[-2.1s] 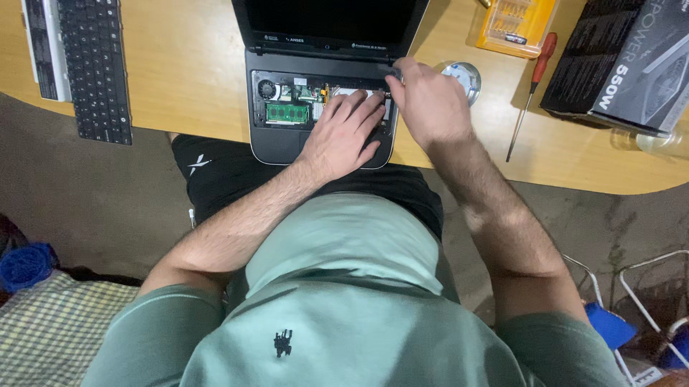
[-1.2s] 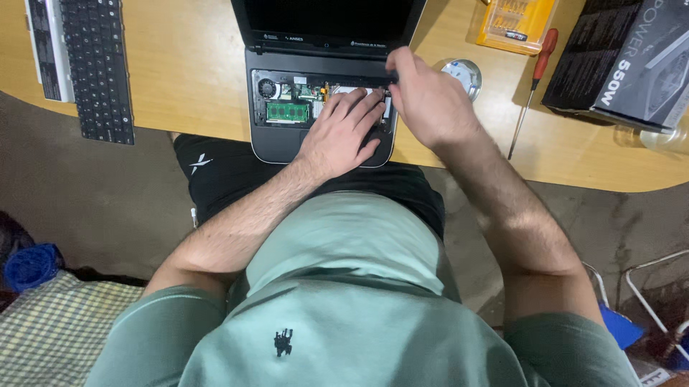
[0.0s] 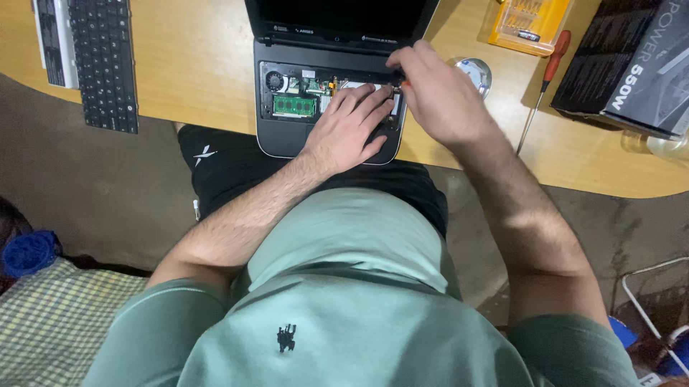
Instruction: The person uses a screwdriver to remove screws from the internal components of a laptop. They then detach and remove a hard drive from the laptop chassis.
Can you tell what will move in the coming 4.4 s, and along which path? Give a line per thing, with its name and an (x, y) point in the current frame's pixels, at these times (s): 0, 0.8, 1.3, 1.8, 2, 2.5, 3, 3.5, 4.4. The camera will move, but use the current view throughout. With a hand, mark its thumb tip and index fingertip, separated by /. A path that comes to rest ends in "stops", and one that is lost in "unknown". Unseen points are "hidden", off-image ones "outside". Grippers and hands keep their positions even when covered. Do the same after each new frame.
orange-handled precision screwdriver: (405, 83) (406, 85) (404, 83) (430, 94) (446, 96) (479, 111) (458, 149) (450, 148) (418, 130)
left hand: (383, 138)/(391, 100) (384, 137)/(391, 100) (382, 138)/(390, 101) (384, 134)/(391, 104) (394, 112)/(390, 95) (438, 97)/(433, 94) (464, 101)/(463, 93) (456, 89)/(466, 84) (374, 144)/(379, 124)
right hand: (409, 85)/(393, 63) (418, 91)/(396, 62) (402, 87)/(404, 70) (424, 91)/(428, 79) (438, 93)/(448, 80) (472, 110)/(483, 102) (452, 149)/(463, 142) (443, 146)/(456, 141) (411, 127)/(421, 124)

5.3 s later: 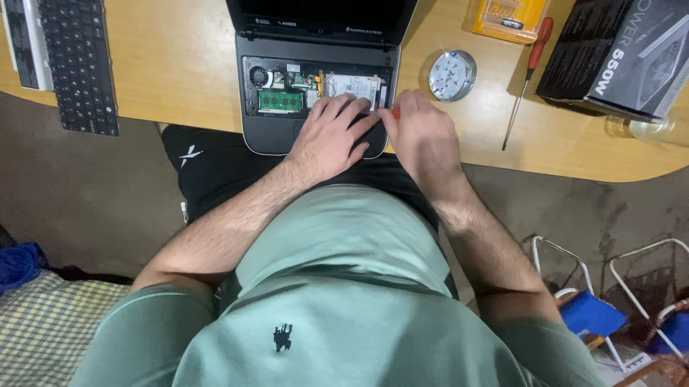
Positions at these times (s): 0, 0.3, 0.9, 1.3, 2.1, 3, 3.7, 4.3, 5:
right hand: (384, 112)/(398, 111) (381, 113)/(374, 95) (385, 107)/(386, 89) (381, 115)/(385, 90) (378, 110)/(394, 82) (389, 110)/(376, 90) (388, 115)/(375, 96) (378, 114)/(394, 84) (403, 123)/(391, 95)

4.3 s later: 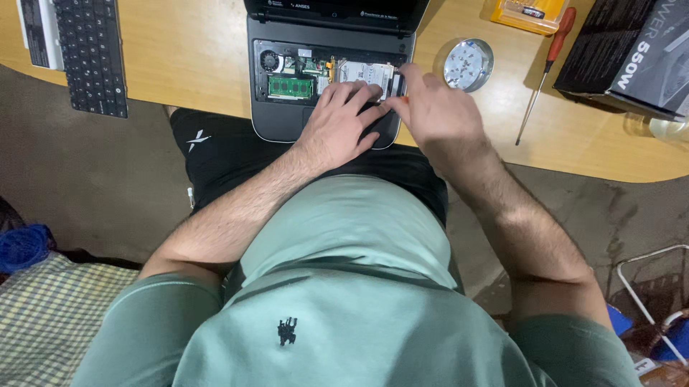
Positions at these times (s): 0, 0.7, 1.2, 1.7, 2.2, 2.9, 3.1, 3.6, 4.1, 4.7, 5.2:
orange-handled precision screwdriver: (404, 100) (415, 105) (434, 112) (442, 139) (443, 133) (420, 112) (426, 113) (385, 112) (359, 100) (350, 100) (357, 99)
left hand: (375, 135)/(387, 103) (375, 139)/(382, 107) (399, 100)/(396, 100) (464, 86)/(450, 80) (435, 139)/(421, 140) (326, 122)/(323, 116) (321, 111)/(319, 102) (320, 110)/(320, 97) stops
right hand: (389, 103)/(407, 72) (415, 113)/(404, 83) (428, 116)/(433, 89) (433, 134)/(439, 131) (442, 124)/(437, 121) (420, 112)/(422, 98) (422, 113)/(425, 109) (368, 114)/(373, 106) (350, 95)/(355, 92) (344, 97)/(344, 96) (346, 99)/(364, 108)

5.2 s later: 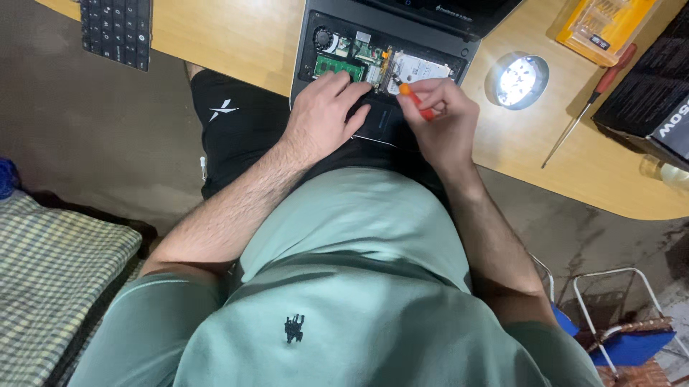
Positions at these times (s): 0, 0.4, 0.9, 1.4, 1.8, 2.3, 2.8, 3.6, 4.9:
orange-handled precision screwdriver: (415, 99) (402, 99) (388, 93) (389, 86) (393, 86) (416, 84) (408, 90) (401, 95) (378, 83)
right hand: (402, 97)/(421, 111) (399, 91)/(390, 83) (389, 80)/(391, 79) (381, 89)/(392, 76) (376, 87)/(390, 77) (411, 89)/(413, 71) (404, 90)/(405, 83) (394, 88)/(399, 90) (383, 88)/(385, 85)

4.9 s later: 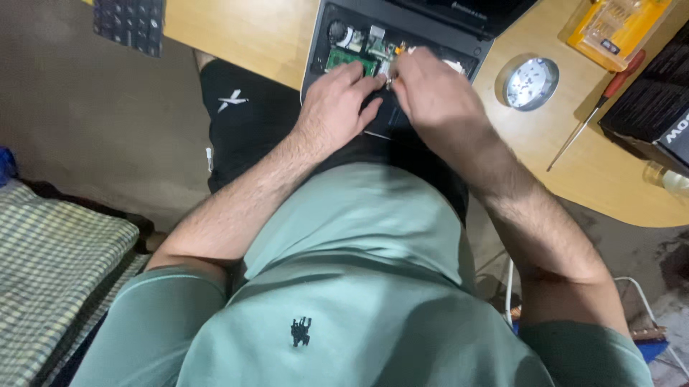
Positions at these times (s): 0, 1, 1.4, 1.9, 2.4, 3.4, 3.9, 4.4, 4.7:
orange-handled precision screwdriver: (393, 77) hidden hidden (397, 83) (404, 83) (440, 123) (453, 118) (532, 108) (539, 108)
left hand: (378, 100)/(380, 78) (378, 100)/(377, 83) (377, 101)/(378, 80) (377, 99)/(379, 79) (379, 98)/(379, 77) (395, 98)/(390, 98) (424, 100)/(416, 125) (420, 119)/(423, 122) (392, 84)/(393, 64)
right hand: (398, 82)/(400, 80) (384, 81)/(407, 70) (392, 81)/(398, 75) (395, 97)/(390, 62) (408, 85)/(397, 64) (430, 126)/(425, 106) (432, 108)/(436, 103) (527, 97)/(526, 93) (533, 93)/(537, 87)

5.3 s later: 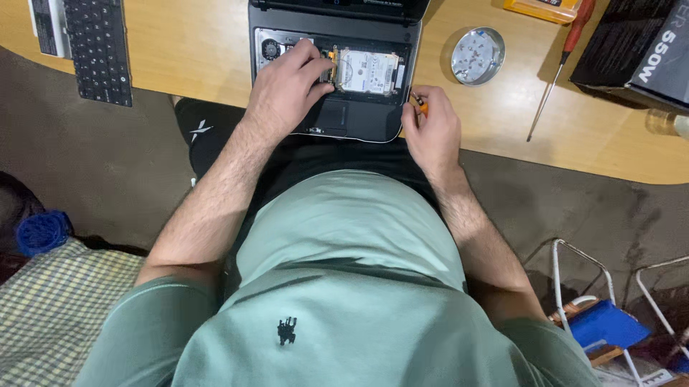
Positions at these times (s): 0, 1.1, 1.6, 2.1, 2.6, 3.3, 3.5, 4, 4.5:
orange-handled precision screwdriver: (421, 108) (424, 106) (431, 101) (431, 102) (425, 93) (398, 87) (369, 69) (344, 71) (339, 76)
small silver wireless card: (325, 74) (271, 62) (213, 47) (202, 37) stops
left hand: (329, 87)/(329, 64) (275, 70)/(268, 54) (208, 47)/(202, 38) (208, 40)/(198, 32) (288, 80)/(285, 71) (267, 71)/(247, 31) (265, 77)/(247, 28) (264, 73)/(247, 33) (269, 72)/(247, 40)
right hand: (411, 105)/(416, 94) (408, 95)/(411, 99) (415, 86)/(419, 99) (418, 85)/(419, 95) (426, 97)/(428, 89) (374, 87)/(405, 68) (346, 74)/(365, 60) (324, 75)/(336, 64) (321, 78)/(333, 69)

